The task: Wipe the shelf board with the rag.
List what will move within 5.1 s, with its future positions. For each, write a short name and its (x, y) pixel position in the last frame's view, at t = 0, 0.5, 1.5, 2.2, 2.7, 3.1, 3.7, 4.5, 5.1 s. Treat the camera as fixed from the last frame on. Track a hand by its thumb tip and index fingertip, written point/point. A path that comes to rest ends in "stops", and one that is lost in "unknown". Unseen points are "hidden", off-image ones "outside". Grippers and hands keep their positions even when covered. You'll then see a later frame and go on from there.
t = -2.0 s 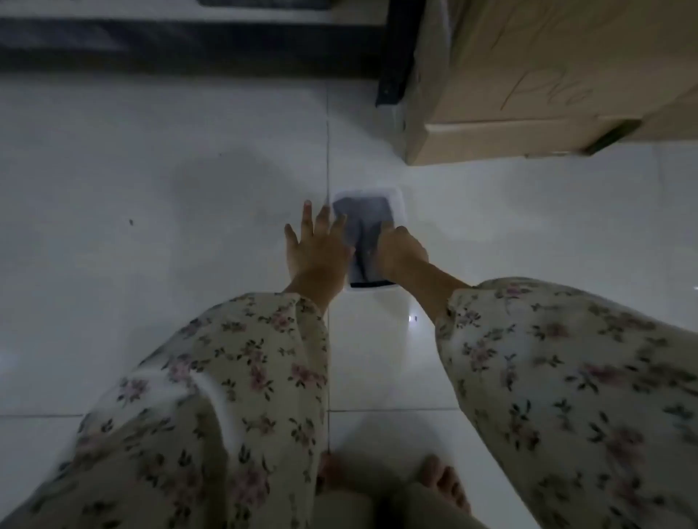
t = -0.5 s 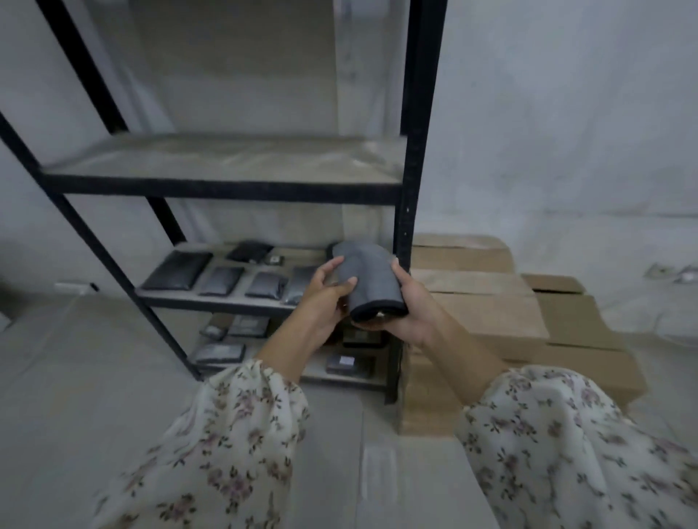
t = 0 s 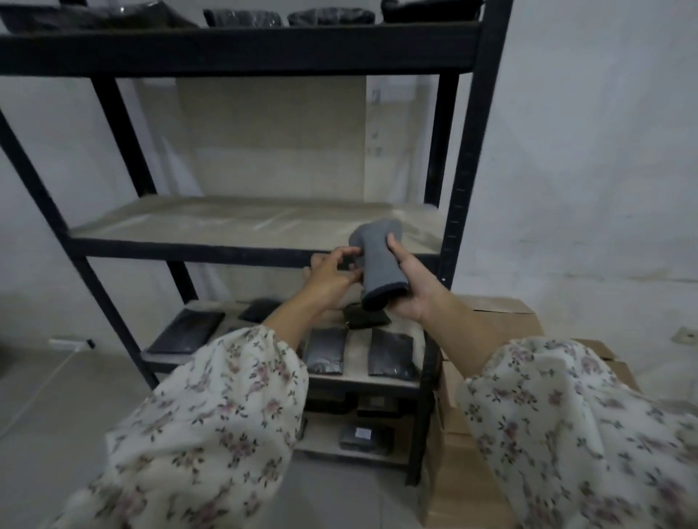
gray rag: (380, 262) (393, 217) (416, 221) (424, 210) (427, 208) (413, 197) (391, 206) (379, 200) (364, 213)
left hand: (371, 268)/(363, 250) (348, 235)/(351, 220) (352, 266)/(358, 225) (354, 265)/(358, 224) (353, 265)/(358, 225) (353, 265)/(359, 226) (341, 230)/(348, 220) stops
right hand: (387, 236)/(359, 258) (385, 205)/(396, 206) (416, 229)/(421, 224) (421, 224)/(423, 216) (420, 210)/(435, 210) (408, 200)/(412, 196) (396, 209)/(398, 213) (385, 204)/(381, 202) (374, 213)/(360, 213)

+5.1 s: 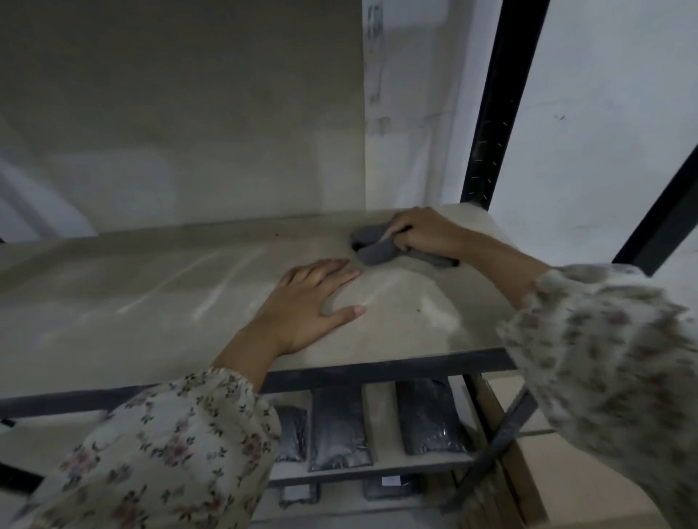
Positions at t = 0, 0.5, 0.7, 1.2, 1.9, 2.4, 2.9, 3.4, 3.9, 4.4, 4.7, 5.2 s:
gray rag: (382, 245) (376, 248) (399, 238) (395, 294) (404, 288) (418, 253) (408, 330) (391, 371) (384, 298) (363, 207) (343, 254) (339, 213)
left hand: (359, 308)/(360, 266) (361, 309)/(361, 268) (360, 307)/(362, 265) (363, 314)/(358, 271) (353, 330)/(355, 288) (348, 337)/(352, 295) (351, 336)/(352, 293) (346, 344)/(351, 294) (350, 344)/(350, 296) (310, 331)/(312, 284) stops
right hand: (401, 245)/(375, 246) (404, 249)/(372, 250) (428, 232)/(396, 232) (425, 295)/(396, 291) (434, 294)/(404, 284) (445, 269)/(415, 255) (443, 335)/(404, 331) (429, 377)/(387, 372) (412, 302)/(386, 294) (375, 222)/(366, 216) (362, 260)/(345, 256) (352, 223)/(343, 219)

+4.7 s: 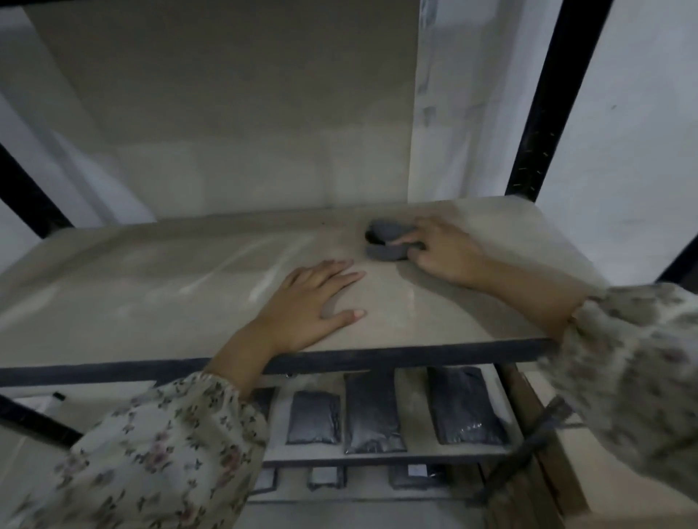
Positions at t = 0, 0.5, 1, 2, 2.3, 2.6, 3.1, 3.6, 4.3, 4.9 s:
gray rag: (389, 240) (383, 201) (374, 200) (380, 264) (366, 219) (367, 285) (374, 232) (375, 375) (372, 402) (318, 311)
left hand: (361, 310)/(362, 269) (360, 309)/(362, 267) (359, 360)/(362, 274) (358, 358)/(358, 277) (357, 361)/(355, 276) (361, 369)/(348, 278) (351, 365)/(346, 277) (345, 367)/(347, 278) (337, 368)/(342, 281) (284, 370)/(291, 282)
right hand: (409, 246)/(390, 242) (396, 210)/(385, 207) (378, 212)/(380, 209) (401, 262)/(370, 255) (385, 229)/(365, 232) (392, 291)/(369, 288) (397, 247)/(372, 235) (411, 374)/(375, 378) (401, 394)/(370, 400) (342, 325)/(325, 312)

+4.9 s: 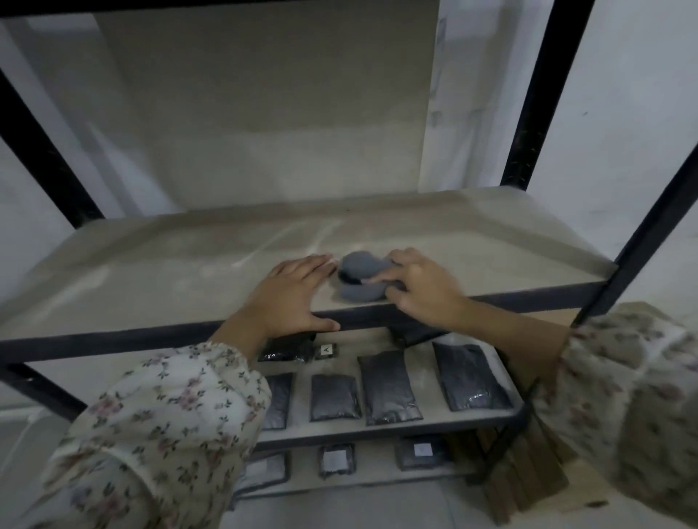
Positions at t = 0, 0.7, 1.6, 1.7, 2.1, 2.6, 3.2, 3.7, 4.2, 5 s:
gray rag: (365, 276) (343, 231) (324, 209) (313, 234) (315, 212) (320, 218) (314, 253) (319, 296) (310, 258) (319, 279)
left hand: (341, 325)/(335, 256) (342, 321)/(338, 251) (305, 324)/(298, 253) (305, 323)/(298, 253) (304, 322)/(299, 251) (303, 322)/(296, 250) (302, 326)/(296, 255) stops
right hand: (388, 285)/(369, 278) (359, 237)/(339, 239) (336, 215)/(324, 213) (333, 236)/(315, 234) (334, 218)/(316, 216) (339, 221)/(321, 215) (335, 254)/(316, 254) (346, 297)/(320, 291) (330, 267)/(314, 264) (343, 282)/(323, 280)

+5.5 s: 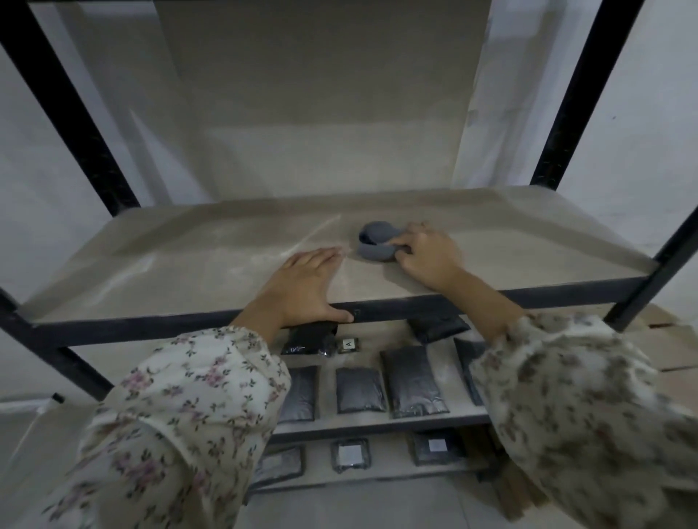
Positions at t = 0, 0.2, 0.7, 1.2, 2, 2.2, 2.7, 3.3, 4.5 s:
gray rag: (380, 241) (370, 281) (366, 247) (351, 222) (319, 194) (310, 207) (301, 210) (301, 229) (306, 237)
left hand: (355, 316)/(344, 243) (354, 315)/(344, 245) (299, 329)/(303, 257) (282, 324)/(292, 252) (283, 318)/(288, 249) (285, 297)/(286, 248) (275, 248)/(268, 226) stops
right hand: (399, 250)/(385, 242) (394, 293)/(370, 284) (368, 265)/(372, 247) (347, 241)/(355, 227) (325, 198)/(327, 194) (326, 208)/(315, 206) (316, 213)/(301, 216) (325, 230)/(300, 230) (326, 239)/(299, 234)

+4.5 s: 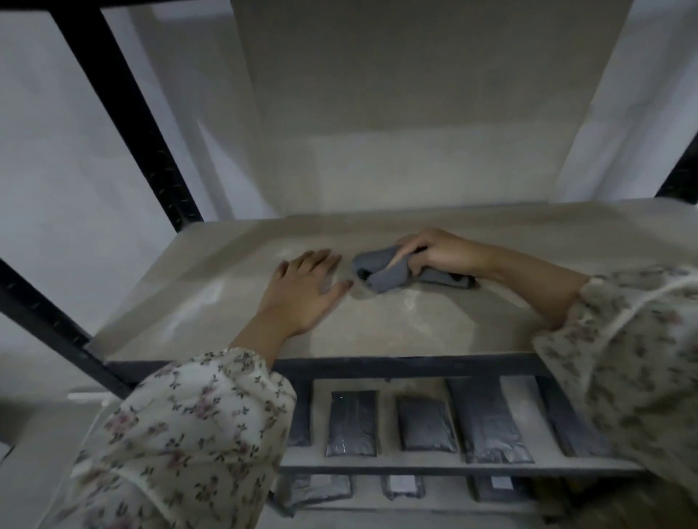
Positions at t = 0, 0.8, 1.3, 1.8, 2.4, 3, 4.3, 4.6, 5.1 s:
gray rag: (387, 267) (367, 260) (386, 278) (378, 334) (381, 368) (359, 369) (332, 223) (309, 224) (310, 235)
left hand: (348, 279)/(337, 250) (345, 298)/(341, 265) (334, 317)/(332, 279) (348, 382)/(337, 286) (344, 369)/(337, 287) (312, 375)/(312, 292) (262, 306)/(273, 267) (263, 304)/(273, 264) (263, 304)/(270, 262)
right hand: (410, 270)/(380, 264) (392, 266)/(368, 261) (411, 283)/(386, 272) (409, 343)/(374, 336) (417, 382)/(378, 372) (392, 381)/(357, 369) (336, 227)/(349, 233) (325, 229)/(307, 223) (327, 239)/(306, 230)

